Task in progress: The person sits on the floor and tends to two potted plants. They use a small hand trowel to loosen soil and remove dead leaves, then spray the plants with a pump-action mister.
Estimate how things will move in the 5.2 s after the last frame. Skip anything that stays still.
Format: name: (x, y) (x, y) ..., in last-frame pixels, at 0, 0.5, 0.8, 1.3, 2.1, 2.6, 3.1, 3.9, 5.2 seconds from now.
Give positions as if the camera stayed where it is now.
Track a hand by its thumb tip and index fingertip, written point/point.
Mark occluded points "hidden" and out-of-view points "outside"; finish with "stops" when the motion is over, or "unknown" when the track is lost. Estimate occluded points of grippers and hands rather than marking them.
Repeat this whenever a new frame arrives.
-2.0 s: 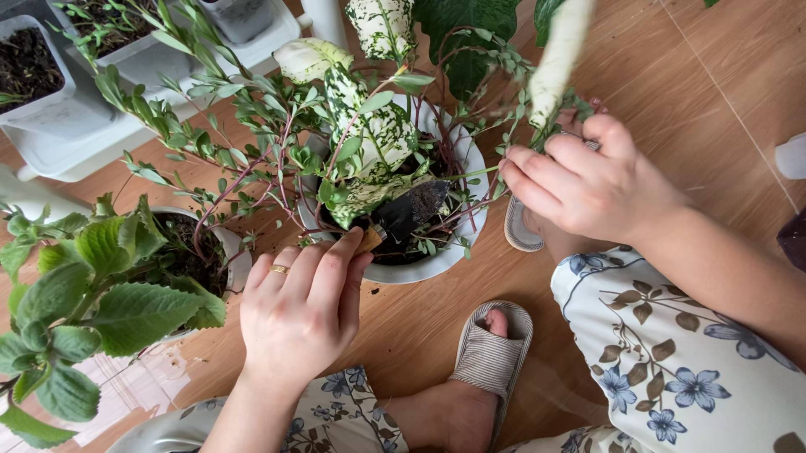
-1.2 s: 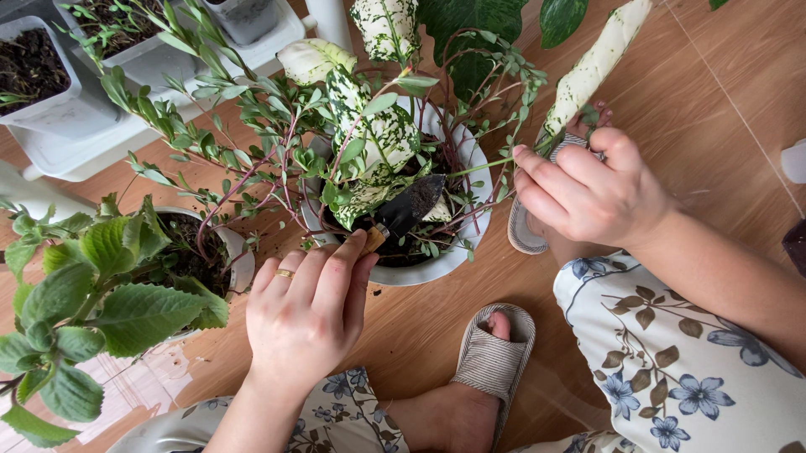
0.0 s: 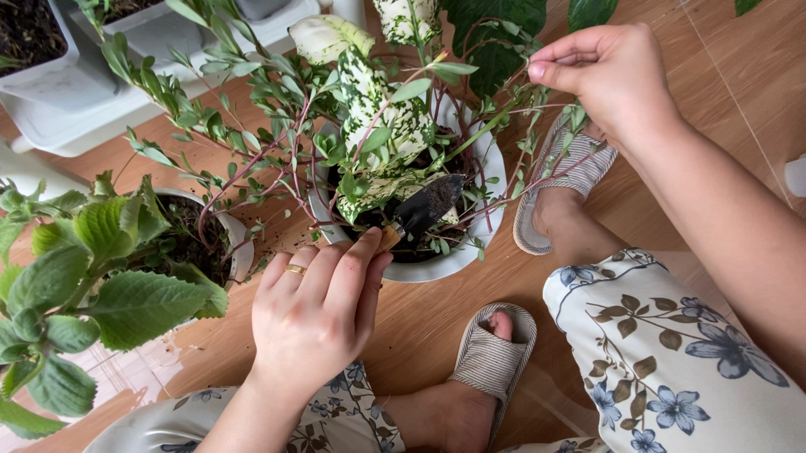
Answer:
small hand trowel with black blade and wooden handle: (401, 226) (403, 227) (402, 227) (424, 220) (424, 243) (378, 218) (332, 208) (345, 212) (240, 286)
left hand: (379, 252)/(370, 232) (383, 255)/(374, 229) (381, 253)/(371, 230) (403, 256)/(401, 222) (408, 273)/(405, 239) (356, 256)/(347, 225) (318, 244)/(304, 218) (331, 254)/(321, 228) (203, 343)/(186, 314)
right hand: (538, 72)/(538, 61) (552, 63)/(546, 61) (544, 72)/(539, 66) (528, 176)/(532, 174) (563, 136)/(573, 132) (484, 124)/(485, 108) (430, 100)/(437, 78) (518, 86)/(544, 15) (403, 114)/(373, 92)

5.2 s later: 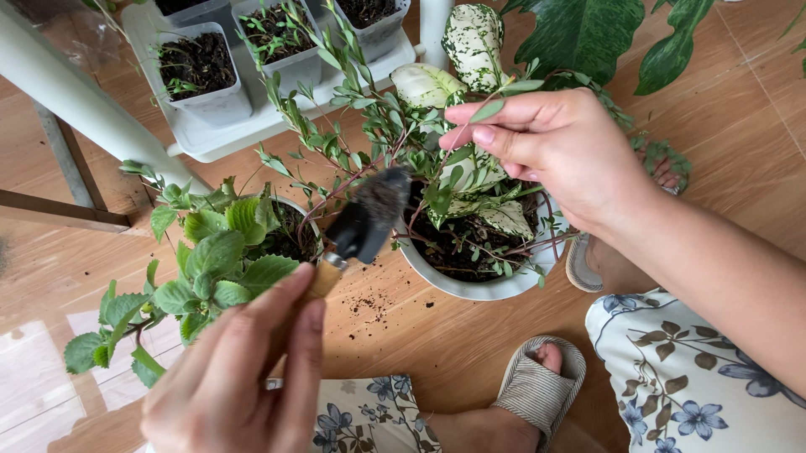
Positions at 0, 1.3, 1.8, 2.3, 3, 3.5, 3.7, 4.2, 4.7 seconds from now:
small hand trowel with black blade and wooden handle: (339, 255) (383, 270) (375, 262) (358, 264) (351, 273) (371, 278) stops
left hand: (305, 296)/(298, 270) (361, 305)/(355, 281) (358, 295)/(348, 277) (338, 296)/(331, 275) (325, 307)/(320, 278) (350, 304)/(342, 287) stops
right hand: (478, 136)/(454, 116) (492, 126)/(504, 122) (492, 141)/(497, 132) (523, 242)/(512, 230) (517, 238)/(533, 204) (518, 243)/(516, 240) (511, 276)/(508, 265) (517, 281)/(522, 274) (575, 261)/(578, 253)

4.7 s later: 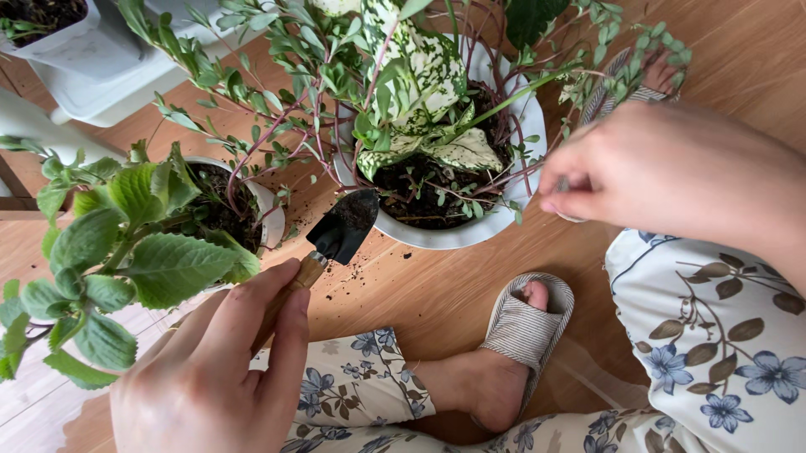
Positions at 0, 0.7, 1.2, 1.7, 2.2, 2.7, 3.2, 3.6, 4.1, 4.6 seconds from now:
small hand trowel with black blade and wooden handle: (320, 257) (322, 255) (323, 251) (343, 252) (389, 241) (449, 213) (450, 221) stops
left hand: (293, 291)/(282, 269) (295, 285)/(287, 264) (293, 284)/(282, 263) (310, 290)/(302, 262) (355, 280)/(351, 249) (426, 251)/(428, 215) (431, 252)/(436, 218) (434, 257)/(438, 225) stops
right hand: (559, 204)/(563, 194) (574, 209)/(553, 181) (591, 197)/(583, 163) (630, 30)/(602, 19) (615, 49)/(594, 28) (538, 237)/(514, 205) (610, 47)/(604, 32) (559, 21)/outside (590, 15)/(591, 1) (700, 4)/(667, 2)

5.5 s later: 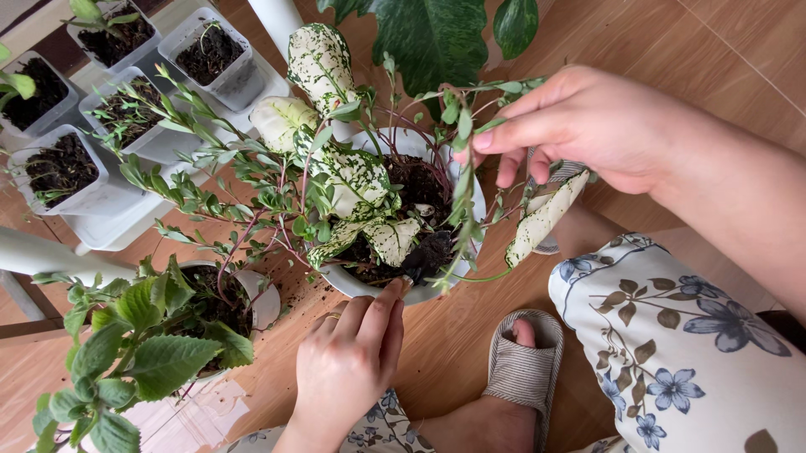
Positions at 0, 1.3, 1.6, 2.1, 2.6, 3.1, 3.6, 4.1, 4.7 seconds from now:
small hand trowel with black blade and wooden handle: (411, 277) (416, 278) (415, 279) (416, 282) (414, 282) (415, 284) (417, 285) (403, 292) (285, 268)
left hand: (395, 306)/(392, 282) (399, 310)/(396, 284) (400, 311)/(400, 284) (401, 313)/(400, 285) (402, 314)/(398, 285) (402, 318)/(398, 286) (404, 318)/(399, 288) (383, 320)/(375, 291) (277, 303)/(263, 290)
right hand: (488, 138)/(473, 157) outside/(528, 4) (510, 93)/(495, 45) (499, 100)/(500, 80) (576, 92)/(561, 86) (576, 99)/(565, 91) (544, 30)/(550, 44) (538, 50)/(551, 30) (420, 149)/(395, 113)

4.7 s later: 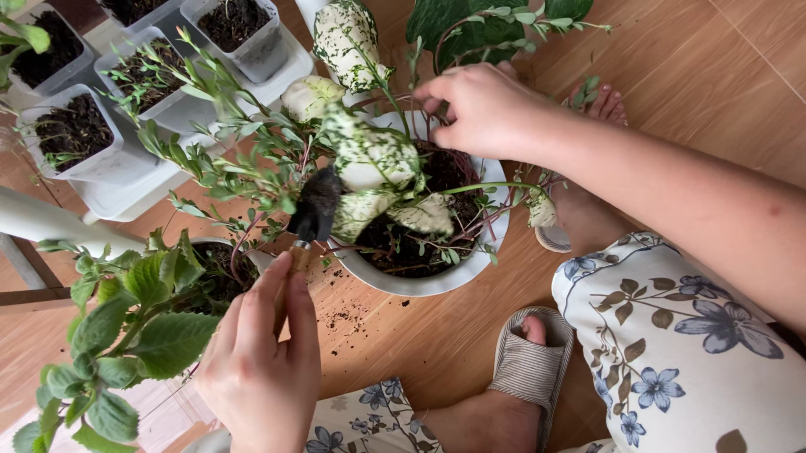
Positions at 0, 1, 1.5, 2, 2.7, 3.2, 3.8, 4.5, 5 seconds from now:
small hand trowel with black blade and wooden handle: (304, 243) (317, 277) (328, 280) (332, 279) (337, 289) (341, 293) (351, 301) (359, 302) (368, 308)
left hand: (294, 277)/(281, 263) (310, 311)/(299, 290) (321, 310)/(312, 288) (322, 311)/(312, 292) (326, 326)/(318, 298) (332, 330)/(322, 302) (338, 338)/(327, 309) (344, 342)/(335, 311) (354, 348)/(345, 319)
right hand: (442, 133)/(420, 96) (446, 295)/(389, 228) (412, 115)/(381, 89) (443, 98)/(433, 75) (487, 108)/(493, 95) (488, 94)/(486, 71) (514, 137)/(483, 135) (473, 130)/(473, 120) (402, 157)/(366, 68)

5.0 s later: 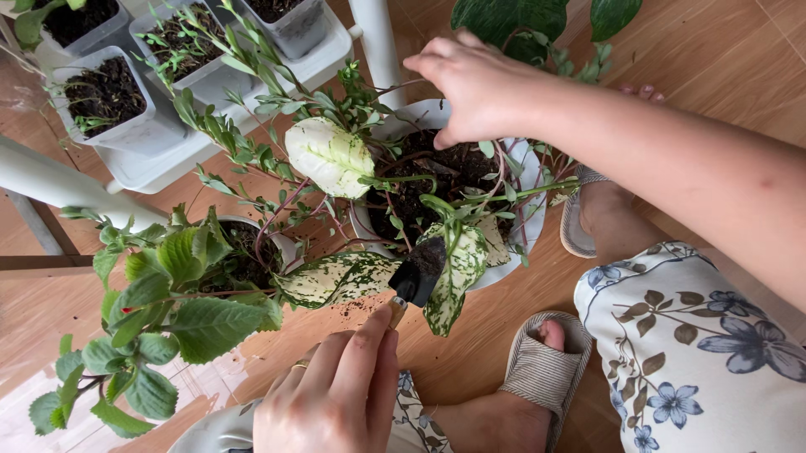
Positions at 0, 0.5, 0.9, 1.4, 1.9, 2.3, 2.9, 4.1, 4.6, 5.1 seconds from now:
small hand trowel with black blade and wooden handle: (402, 298) (408, 300) (405, 300) (399, 298) (404, 316) (309, 334) (308, 291) hidden hidden hidden
left hand: (385, 337)/(379, 307) (394, 341)/(386, 307) (390, 340)/(382, 307) (381, 339)/(373, 306) (385, 360)/(376, 325) (280, 387)/(264, 360) (310, 340)/(298, 304) (406, 275)/(393, 241) (400, 259)/(380, 222) (404, 257)/(387, 221)
right hand: (437, 147)/(410, 52) (386, 157)/(383, 92) (431, 111)/(425, 86) (496, 149)/(466, 122) (544, 145)/(525, 138) (600, 140)/(573, 157) (556, 159)/(542, 161) (616, 218)/(604, 223) (553, 212)/(553, 192) (542, 183)/(528, 172)

